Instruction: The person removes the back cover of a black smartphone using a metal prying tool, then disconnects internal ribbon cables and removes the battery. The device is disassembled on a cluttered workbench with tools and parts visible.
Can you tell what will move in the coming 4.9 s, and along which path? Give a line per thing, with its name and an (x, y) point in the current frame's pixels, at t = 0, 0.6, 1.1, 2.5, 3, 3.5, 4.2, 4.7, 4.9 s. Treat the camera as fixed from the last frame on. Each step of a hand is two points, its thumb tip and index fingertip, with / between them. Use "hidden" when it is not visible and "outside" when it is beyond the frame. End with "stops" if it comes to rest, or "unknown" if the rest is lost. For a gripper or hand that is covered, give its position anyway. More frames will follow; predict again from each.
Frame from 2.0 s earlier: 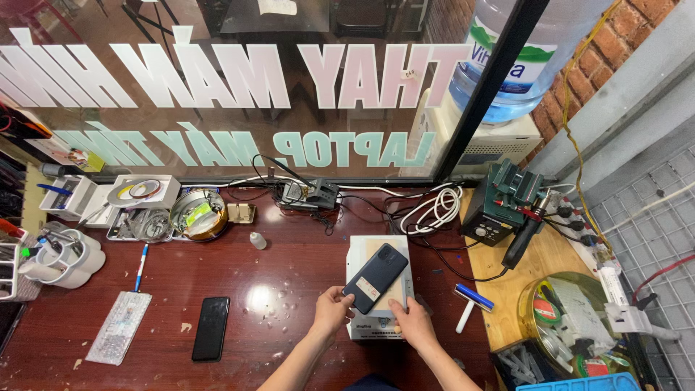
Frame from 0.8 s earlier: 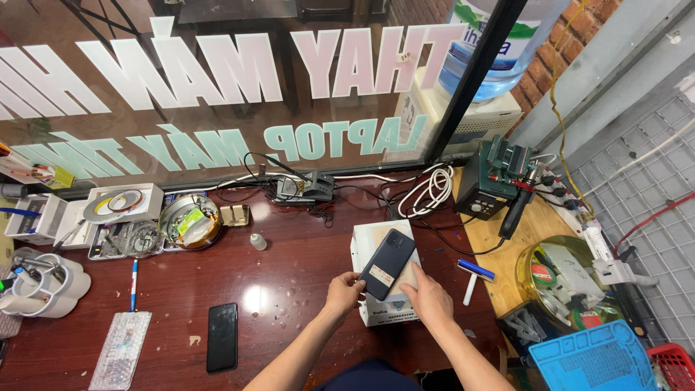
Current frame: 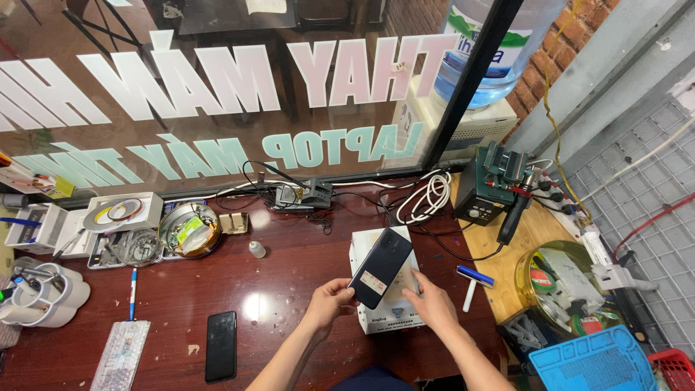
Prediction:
black smartphone with a sticker on its back: (381, 268) (386, 252) (360, 270) (353, 271) stops
left hand: (353, 289)/(359, 285) (374, 309)/(373, 293) (346, 279)/(351, 267) (336, 282)/(344, 274) (335, 283)/(345, 275) stops
right hand: (405, 294)/(414, 271) (369, 282)/(400, 240) (357, 310)/(376, 248) (355, 311)/(373, 251) (358, 311)/(373, 251) (358, 314)/(374, 254) stops

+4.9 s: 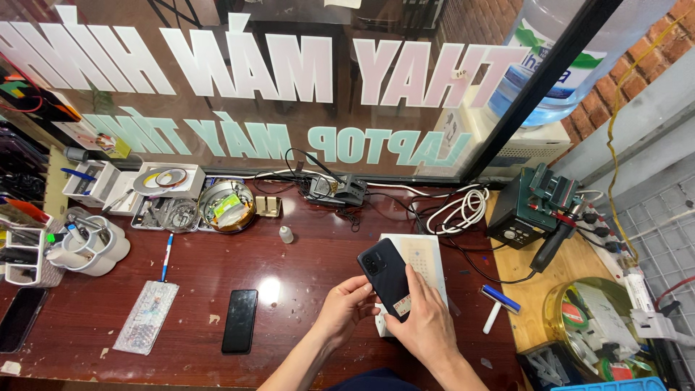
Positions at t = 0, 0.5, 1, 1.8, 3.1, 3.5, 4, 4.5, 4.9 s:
black smartphone with a sticker on its back: (388, 277) (386, 277) (387, 278) (401, 284) (380, 282) (374, 281) (372, 276) (371, 281) (391, 285)
left hand: (369, 285)/(379, 279) (367, 285)/(378, 280) (368, 286)/(378, 281) (388, 304)/(390, 292) (367, 272)/(366, 262) (362, 269)/(363, 258) (352, 265)/(359, 261) (358, 274)/(359, 276) (382, 277)/(383, 271)
right hand: (387, 317)/(413, 260) (387, 316)/(412, 260) (387, 317)/(412, 261) (392, 305)/(428, 264) (396, 308)/(398, 299) (388, 308)/(390, 296) (395, 301)/(401, 286) (361, 321)/(389, 273) (388, 317)/(401, 280)

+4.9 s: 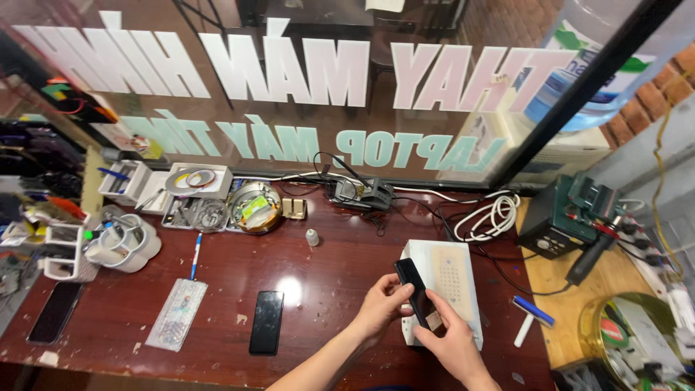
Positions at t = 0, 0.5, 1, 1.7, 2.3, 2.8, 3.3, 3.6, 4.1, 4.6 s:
black smartphone with a sticker on its back: (417, 294) (425, 283) (417, 284) (433, 281) (430, 282) (421, 281) (414, 278) (408, 278) (380, 279) (339, 282)
left hand: (408, 286)/(407, 279) (427, 276)/(411, 259) (423, 272)/(406, 262) (435, 278)/(411, 256) (415, 278)/(402, 250) (404, 275)/(394, 249) (397, 273)/(389, 246) (391, 273)/(383, 246) (363, 276)/(355, 249) (322, 278)/(317, 252)
right hand: (414, 327)/(426, 289) (433, 303)/(423, 279) (429, 299)/(420, 283) (448, 299)/(451, 277) (450, 292)/(449, 268) (438, 294)/(438, 269) (431, 289)/(432, 265) (425, 291)/(426, 267) (397, 291)/(397, 266) (355, 294)/(358, 269)

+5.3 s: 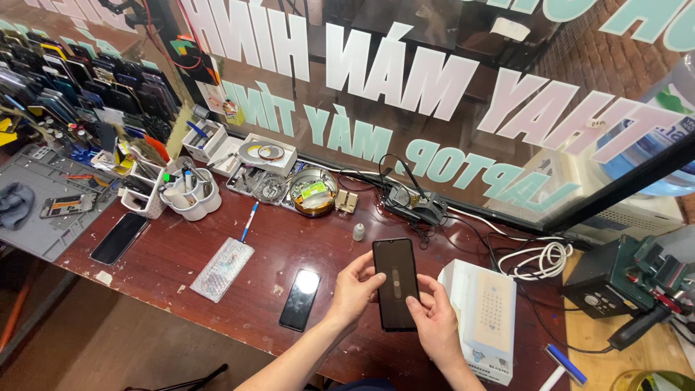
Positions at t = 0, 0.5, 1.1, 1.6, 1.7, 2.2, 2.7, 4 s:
black smartphone with a sticker on its back: (396, 285) (398, 288) (393, 286) (395, 294) (397, 293) (376, 298) (340, 287) (231, 279)
left hand: (383, 277)/(380, 249) (385, 277)/(391, 263) (408, 284)/(394, 255) (394, 277)/(402, 279) (392, 278)/(397, 273) (364, 296)/(371, 286) (325, 285)/(333, 275) (220, 274)/(231, 247)
right hand: (410, 300)/(415, 277) (414, 303)/(428, 276) (403, 315)/(408, 293) (402, 301)/(396, 293) (407, 298)/(401, 291) (387, 296)/(378, 289) (349, 282)/(344, 276) (213, 292)/(225, 256)

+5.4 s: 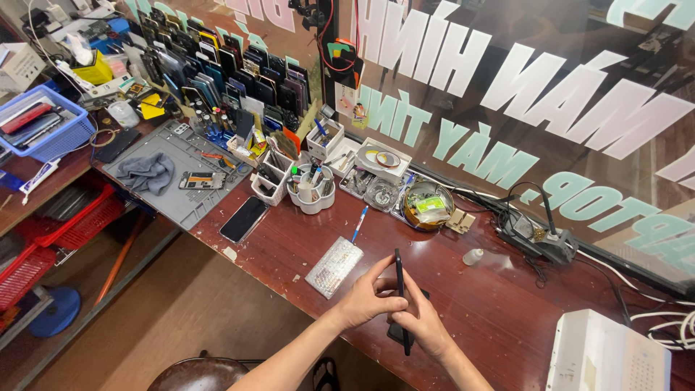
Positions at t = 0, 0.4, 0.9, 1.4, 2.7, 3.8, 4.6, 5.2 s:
black smartphone with a sticker on its back: (402, 301) (402, 301) (404, 297) (412, 304) (471, 330) (385, 263) (378, 267) (380, 269)
left hand: (402, 304)/(395, 255) (403, 307)/(393, 256) (407, 308)/(397, 261) (415, 316)/(414, 269) (478, 331)/(472, 294) (283, 249)/(269, 240) (279, 253)/(280, 247) (277, 260)/(281, 255)
right hand: (394, 314)/(393, 266) (395, 316)/(387, 274) (399, 317)/(396, 278) (403, 328)/(411, 281) (464, 344)/(464, 306) (379, 274)/(388, 248) (369, 273)/(385, 254) (372, 276)/(385, 255)

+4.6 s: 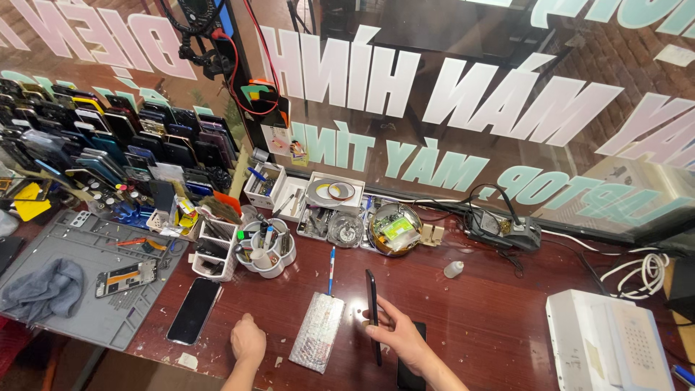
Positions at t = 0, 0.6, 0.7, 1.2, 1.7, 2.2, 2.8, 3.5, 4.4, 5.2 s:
black smartphone with a sticker on its back: (374, 317) (376, 318) (376, 318) (361, 314) (338, 316) (337, 310) (332, 309) (331, 311) (344, 302) (349, 309)
left hand: (253, 330)/(252, 323) (253, 338)/(255, 330) (258, 332)/(258, 326) (270, 323)/(265, 309) (268, 334)/(261, 328) (255, 326)/(244, 312) (251, 320)/(251, 318) (253, 322)/(252, 319) (342, 300)/(343, 299) (350, 305)/(369, 298)
right hand: (368, 329)/(374, 298) (372, 332)/(375, 299) (371, 330)/(375, 300) (358, 321)/(355, 303) (336, 321)/(331, 307) (333, 316)/(329, 302) (329, 313)/(324, 303) (329, 316)/(324, 306) (345, 301)/(341, 297) (399, 284)/(391, 280)

